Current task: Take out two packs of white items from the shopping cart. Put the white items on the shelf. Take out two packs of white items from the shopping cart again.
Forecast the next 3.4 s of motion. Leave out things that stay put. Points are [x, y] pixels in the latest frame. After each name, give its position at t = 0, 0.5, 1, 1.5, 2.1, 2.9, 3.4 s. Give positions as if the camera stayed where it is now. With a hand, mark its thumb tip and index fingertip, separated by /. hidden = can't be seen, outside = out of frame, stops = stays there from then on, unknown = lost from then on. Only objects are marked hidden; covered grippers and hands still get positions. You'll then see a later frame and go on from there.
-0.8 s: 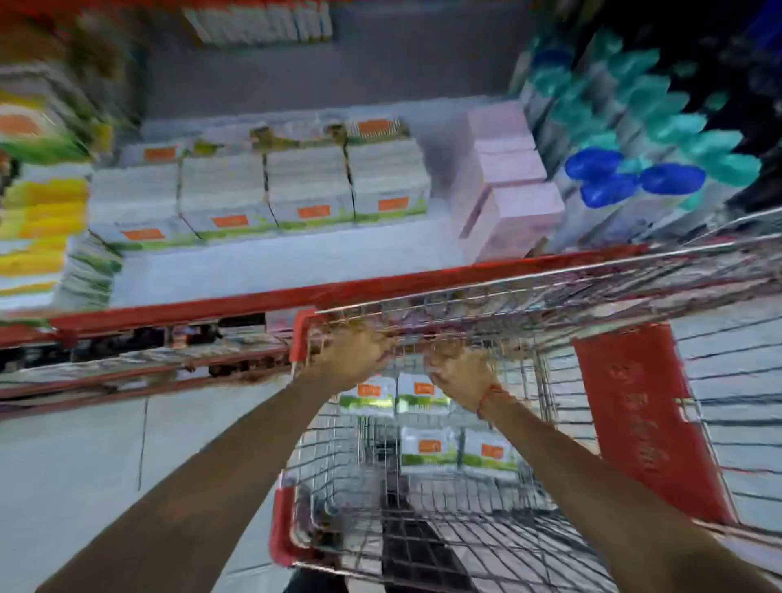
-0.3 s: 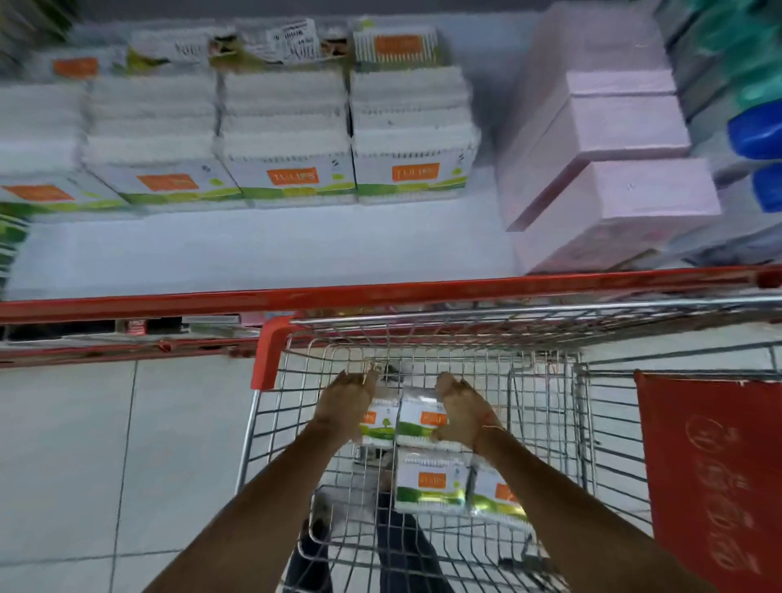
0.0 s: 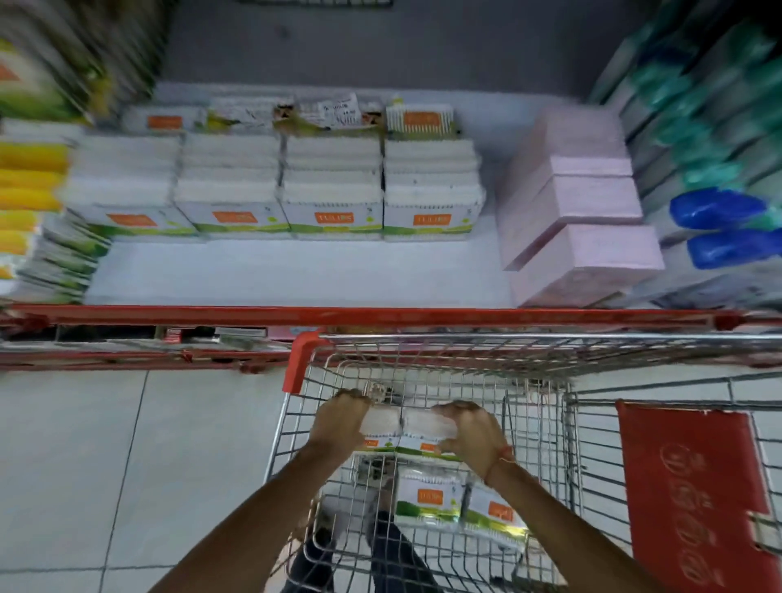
white cotton swab pack with orange label: [379, 429] [280, 380] [90, 272] [101, 274] [89, 276] stops
white cotton swab pack with orange label: [426, 433] [409, 369] [230, 263] [227, 268] [221, 272] stops
white cotton swab pack with orange label: [429, 496] [429, 496] [429, 496] [429, 496] [429, 496] [434, 507] [397, 448]
white cotton swab pack with orange label: [497, 512] [497, 512] [497, 512] [497, 512] [497, 512] [491, 517] [472, 461]
left hand: [362, 437]/[368, 399] [283, 404]/[288, 333] [91, 300]/[93, 226] [109, 291]/[106, 223] [404, 386]/[403, 375] [421, 511]/[430, 460] [383, 463]/[392, 408]
right hand: [435, 447]/[432, 402] [410, 412]/[409, 341] [213, 291]/[215, 223] [206, 291]/[207, 225] [438, 421]/[440, 399] [490, 516]/[503, 484] [473, 479]/[476, 423]

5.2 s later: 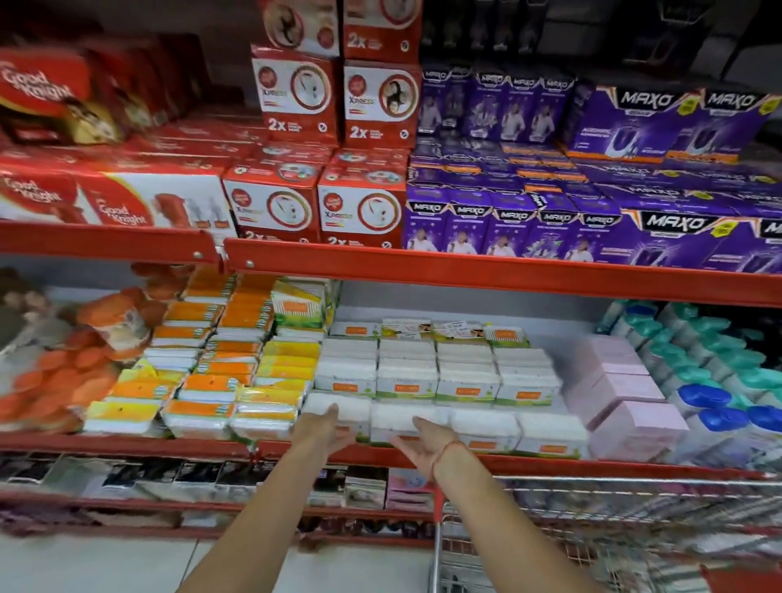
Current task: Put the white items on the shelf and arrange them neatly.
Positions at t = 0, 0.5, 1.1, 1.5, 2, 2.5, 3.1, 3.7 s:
white cotton swab pack with orange label: [337, 413] [342, 396] [351, 395] stops
white cotton swab pack with orange label: [407, 421] [405, 400] stops
white cotton swab pack with orange label: [485, 430] [485, 430] [485, 430] [485, 423] [475, 405] stops
white cotton swab pack with orange label: [551, 435] [551, 435] [551, 435] [544, 424] [534, 406] stops
left hand: [340, 405]/[332, 416] [343, 390]/[347, 397] [450, 421]/[443, 450] [476, 415]/[463, 427] [471, 399]/[455, 412] [386, 398]/[359, 352] [379, 414]/[353, 362] [492, 427]/[472, 340]
right hand: [404, 420]/[405, 423] [406, 393]/[406, 404] [484, 439]/[482, 456] [552, 421]/[545, 429] [538, 407]/[532, 423] [385, 393]/[398, 340] [384, 404]/[401, 340] [513, 420]/[519, 337]

